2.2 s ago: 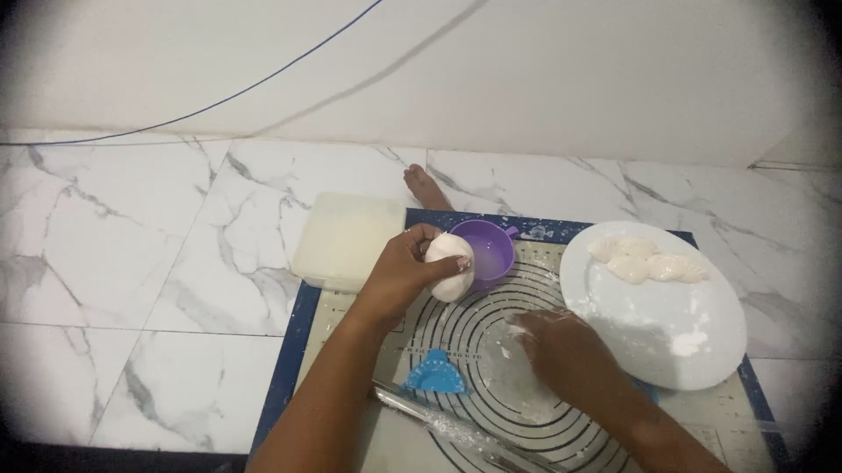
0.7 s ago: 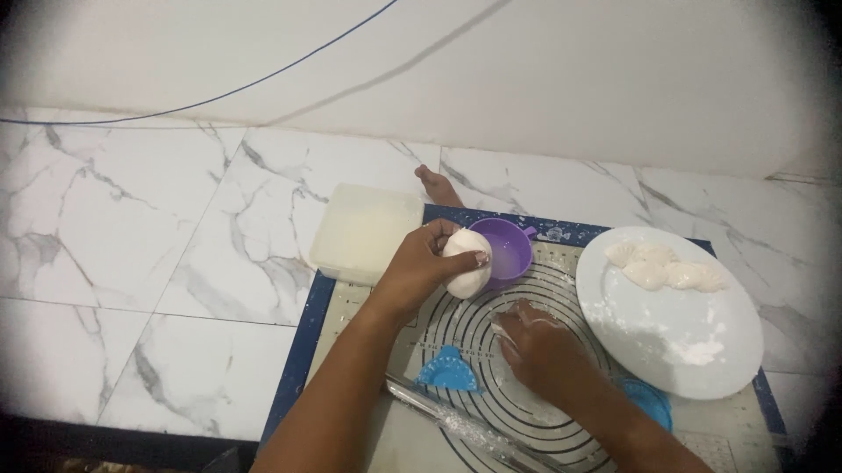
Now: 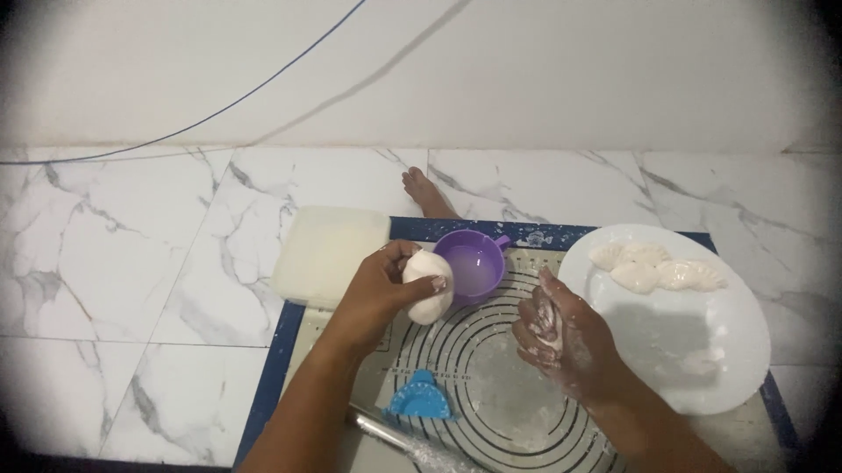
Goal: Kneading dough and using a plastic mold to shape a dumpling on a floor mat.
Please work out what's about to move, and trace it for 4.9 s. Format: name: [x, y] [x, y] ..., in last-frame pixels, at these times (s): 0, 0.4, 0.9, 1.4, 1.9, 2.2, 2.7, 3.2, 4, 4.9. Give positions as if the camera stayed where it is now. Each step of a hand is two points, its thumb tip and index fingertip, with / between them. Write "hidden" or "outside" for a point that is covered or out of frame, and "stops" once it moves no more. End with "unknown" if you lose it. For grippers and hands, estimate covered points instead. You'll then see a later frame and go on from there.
large white dough piece: [428, 286] [436, 290] [453, 304] [425, 302] [410, 298] [407, 305] [410, 306] [408, 302] stops
small white dough ball: [550, 328] [584, 300] [545, 307] [557, 322] [532, 298] [571, 311] [546, 312] [563, 333] [565, 330] [556, 334]
left hand: [437, 287]/[425, 257] [443, 294]/[434, 264] [454, 291]/[450, 274] [422, 269]/[425, 258] [411, 266]/[416, 252] [414, 267]/[415, 265] [413, 267]/[410, 264] stops
right hand: [546, 274]/[550, 312] [601, 260]/[587, 270] [537, 296]/[521, 280] [547, 271]/[539, 292] [544, 283]/[513, 266] [572, 261]/[567, 294] [556, 290]/[531, 290] [549, 287]/[548, 312] [567, 269]/[567, 313] [542, 296]/[558, 330]

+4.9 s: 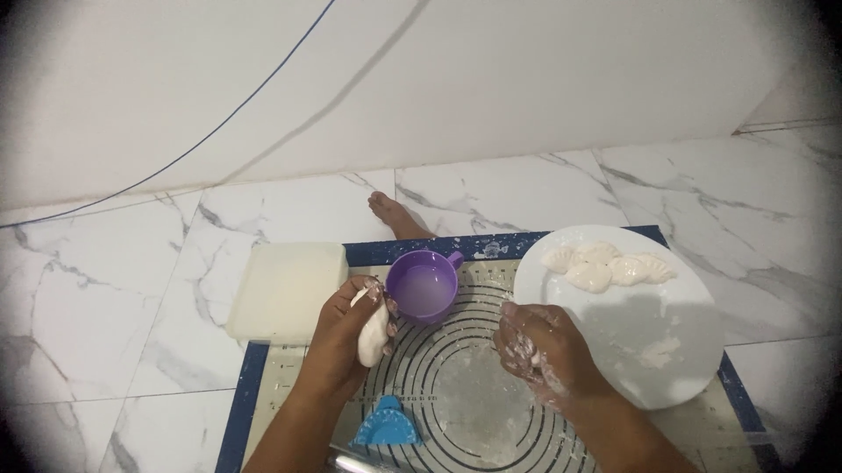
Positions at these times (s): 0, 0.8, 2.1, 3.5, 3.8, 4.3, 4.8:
large white dough piece: [372, 328] [370, 316] [362, 337] [357, 331] [364, 335] [365, 331] [363, 314]
small white dough ball: [526, 349] [523, 336] [517, 337] [520, 339] [525, 339] [536, 336] [534, 320]
left hand: [376, 291]/[378, 286] [379, 301]/[374, 275] [375, 292]/[371, 311] [334, 273]/[359, 317] [355, 281]/[372, 318] [354, 282]/[370, 317] [345, 280]/[366, 276]
right hand: [510, 311]/[527, 345] [521, 293]/[507, 315] [511, 298]/[500, 315] [512, 301]/[499, 318] [516, 296]/[509, 316] [531, 283]/[534, 319] [530, 294]/[518, 292]

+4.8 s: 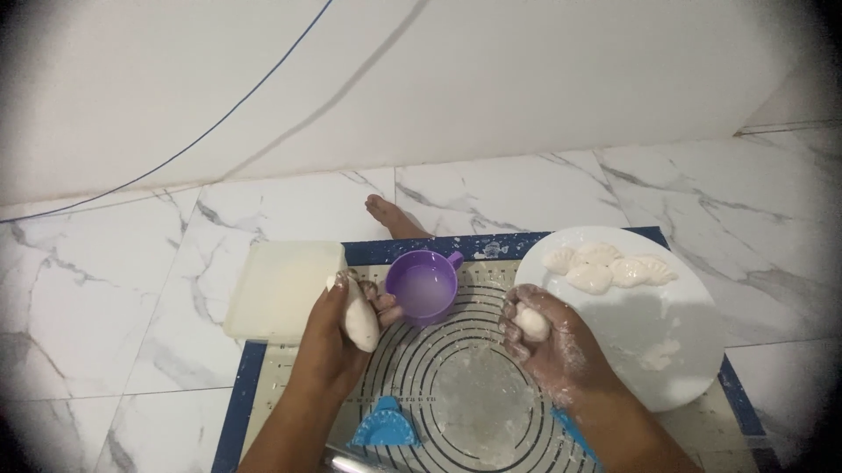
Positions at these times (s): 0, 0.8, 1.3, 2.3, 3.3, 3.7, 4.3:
large white dough piece: [359, 315] [360, 330] [352, 313] [365, 332] [353, 320] [359, 332] [362, 309]
small white dough ball: [531, 322] [541, 334] [545, 323] [549, 331] [543, 325] [553, 335] [518, 316]
left hand: [342, 280]/[363, 277] [343, 277]/[365, 308] [351, 290]/[359, 257] [354, 288]/[372, 283] [338, 281]/[359, 274] [352, 279]/[369, 308] [357, 289]/[359, 263]
right hand: [527, 296]/[515, 294] [532, 285]/[533, 316] [547, 277]/[537, 314] [544, 280]/[543, 316] [538, 291]/[526, 302] [549, 286]/[545, 300] [518, 295]/[501, 283]

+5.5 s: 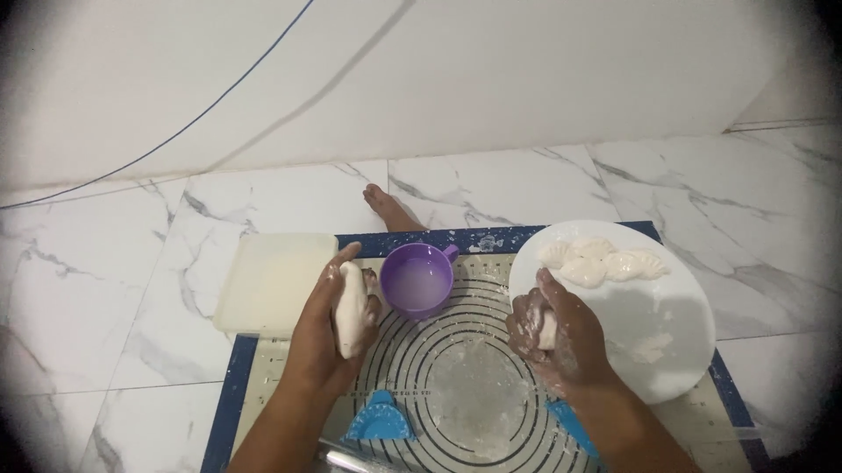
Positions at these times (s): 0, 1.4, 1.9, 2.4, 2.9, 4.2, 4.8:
large white dough piece: [350, 310] [344, 302] [350, 309] [367, 298] [350, 314] [397, 313] [463, 337]
small white dough ball: [546, 330] [550, 308] [553, 320] [539, 307] [548, 321] [486, 330] hidden
left hand: [338, 271]/[355, 242] [330, 270]/[346, 242] [342, 269]/[355, 280] [339, 273]/[361, 237] [347, 282]/[357, 265] [410, 335]/[389, 288] [454, 371]/[442, 318]
right hand: [546, 275]/[542, 322] [557, 265]/[541, 281] [548, 269]/[547, 293] [551, 275]/[530, 288] [546, 270]/[546, 308] [486, 350]/[473, 317] [475, 365]/[468, 317]

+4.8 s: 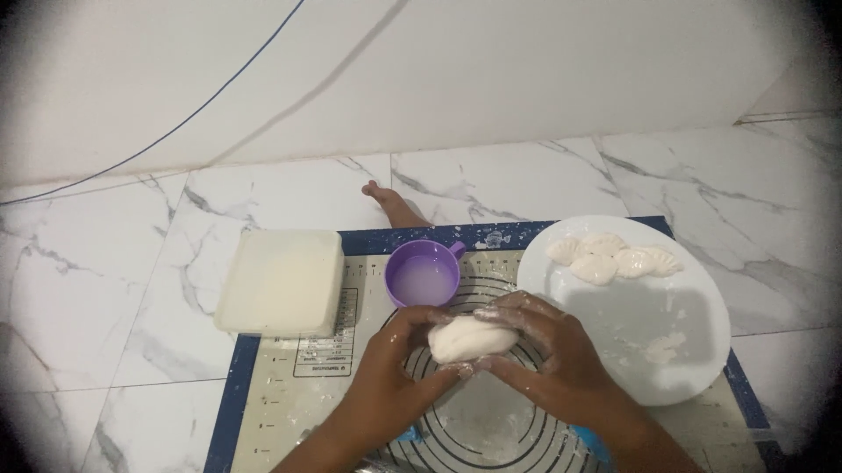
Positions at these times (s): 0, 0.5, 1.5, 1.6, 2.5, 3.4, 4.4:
large white dough piece: [471, 340] [471, 349] [440, 358] [437, 366] hidden hidden hidden
small white dough ball: hidden hidden [496, 338] [496, 338] [489, 335] [498, 327] [552, 324]
left hand: [462, 376]/[450, 321] [460, 379]/[462, 336] [439, 391]/[445, 345] [442, 388]/[440, 355] [374, 345]/[383, 318] [384, 301]/[375, 294] [388, 298]/[379, 296]
right hand: [484, 369]/[477, 320] [485, 375]/[481, 331] [522, 319]/[523, 284] [513, 339]/[509, 306] [495, 355]/[491, 306] [490, 343]/[487, 312] [568, 292]/[547, 296]

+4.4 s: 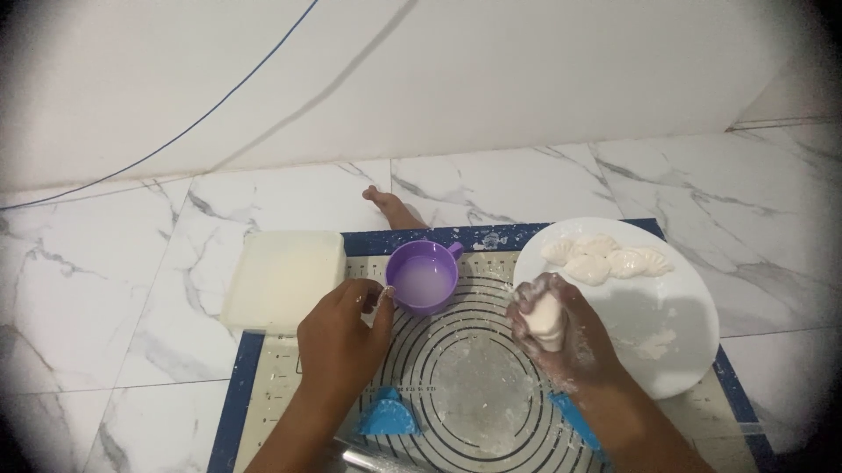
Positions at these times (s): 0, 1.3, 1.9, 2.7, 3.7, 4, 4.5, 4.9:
small white dough ball: [545, 321] [547, 321] [546, 336] [547, 304] [514, 298] [546, 307] [558, 328] [529, 316]
left hand: [387, 297]/[378, 295] [387, 297]/[380, 297] [387, 296]/[379, 296] [387, 299]/[378, 299] [388, 300]/[380, 300] [389, 299]/[382, 300] [391, 303]/[384, 305] [411, 279]/[404, 267]
right hand: [560, 290]/[540, 294] [548, 295]/[535, 289] [534, 294]/[535, 304] [551, 270]/[531, 279] [533, 280]/[516, 262] [558, 278]/[538, 273] [555, 288]/[553, 307] [533, 291]/[509, 280]

